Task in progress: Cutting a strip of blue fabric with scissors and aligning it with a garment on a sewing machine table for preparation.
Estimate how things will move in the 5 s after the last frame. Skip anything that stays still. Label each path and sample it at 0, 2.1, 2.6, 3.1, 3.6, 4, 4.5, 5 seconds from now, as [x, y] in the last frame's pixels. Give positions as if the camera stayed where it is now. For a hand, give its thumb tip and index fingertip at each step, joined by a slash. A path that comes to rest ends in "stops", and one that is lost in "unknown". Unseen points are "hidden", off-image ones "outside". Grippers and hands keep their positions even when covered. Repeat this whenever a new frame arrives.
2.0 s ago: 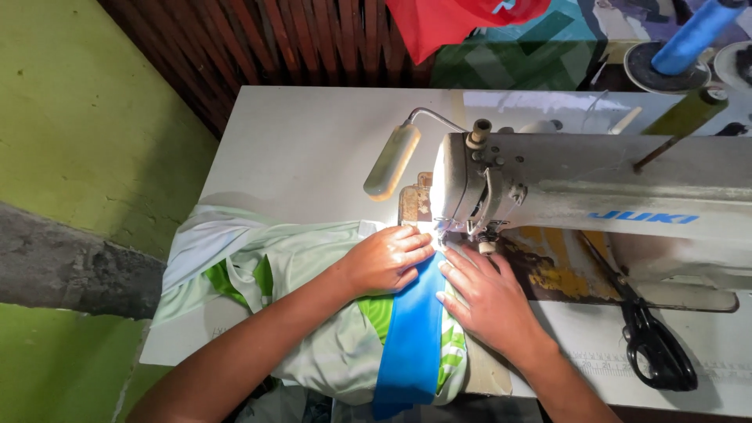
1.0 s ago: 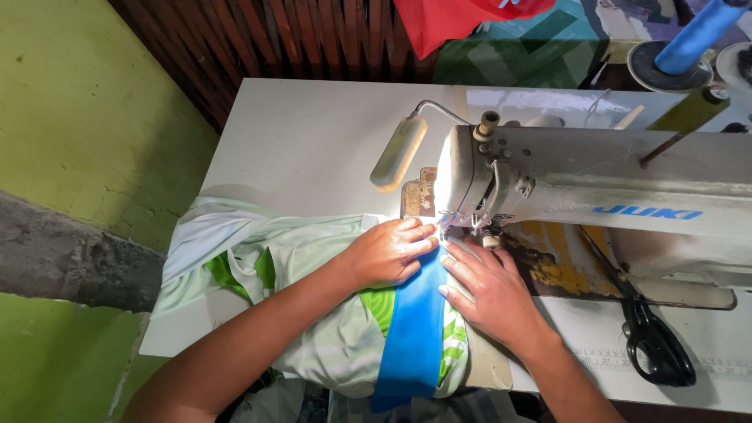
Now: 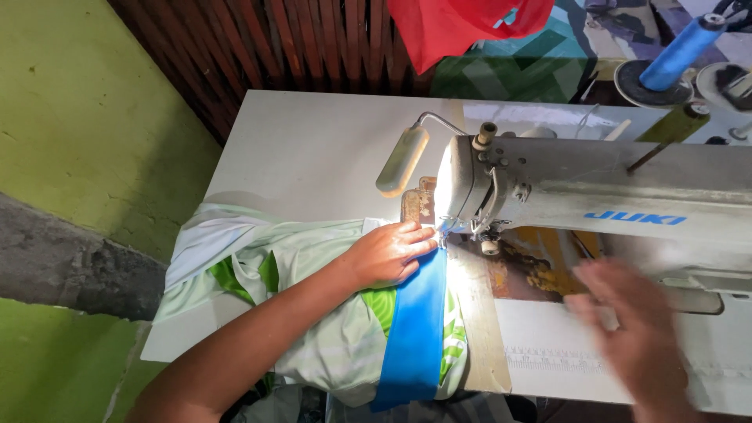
blue fabric strip: [417, 322] [417, 323] [415, 323] [414, 319] [408, 317] [394, 305] [410, 299] [411, 298]
white and green garment: [309, 291] [310, 293] [309, 293] [308, 282] [307, 291] [311, 280] [314, 274] [314, 273]
left hand: [419, 260]/[439, 242] [417, 264]/[439, 248] [416, 264]/[437, 249] [416, 259]/[435, 242] [407, 316]/[410, 298] [405, 291]/[410, 280] [427, 307]/[428, 301] [431, 308]/[433, 296]

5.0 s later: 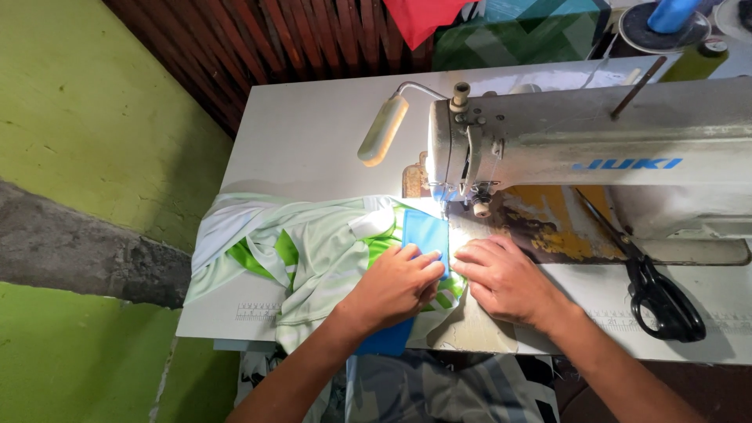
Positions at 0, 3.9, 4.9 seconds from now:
blue fabric strip: [414, 276] [385, 326] [389, 317]
white and green garment: [317, 258] [288, 281] [280, 284]
black scissors: [645, 276] [645, 276] [470, 342]
left hand: [434, 285]/[435, 273] [413, 263]/[402, 250] [384, 246]/[379, 262]
right hand: [471, 278]/[456, 269] [702, 278]/[701, 251] [493, 342]/[466, 323]

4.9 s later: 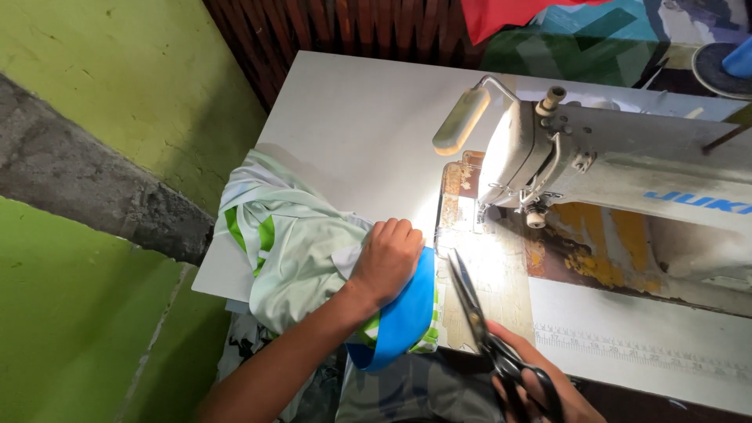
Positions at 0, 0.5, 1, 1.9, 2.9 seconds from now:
blue fabric strip: [409, 308] [407, 313] [407, 312] [397, 276] [403, 289]
black scissors: [493, 347] [460, 314] [469, 319] [644, 326] [628, 281]
left hand: [418, 237]/[410, 252] [419, 242]/[411, 249] [418, 239]/[410, 251] [482, 262]/[483, 231] [426, 229]/[430, 229]
right hand: [521, 352]/[486, 328] [473, 321]/[456, 286] [471, 331]/[464, 290] [658, 349]/[657, 306] [643, 310]/[646, 291]

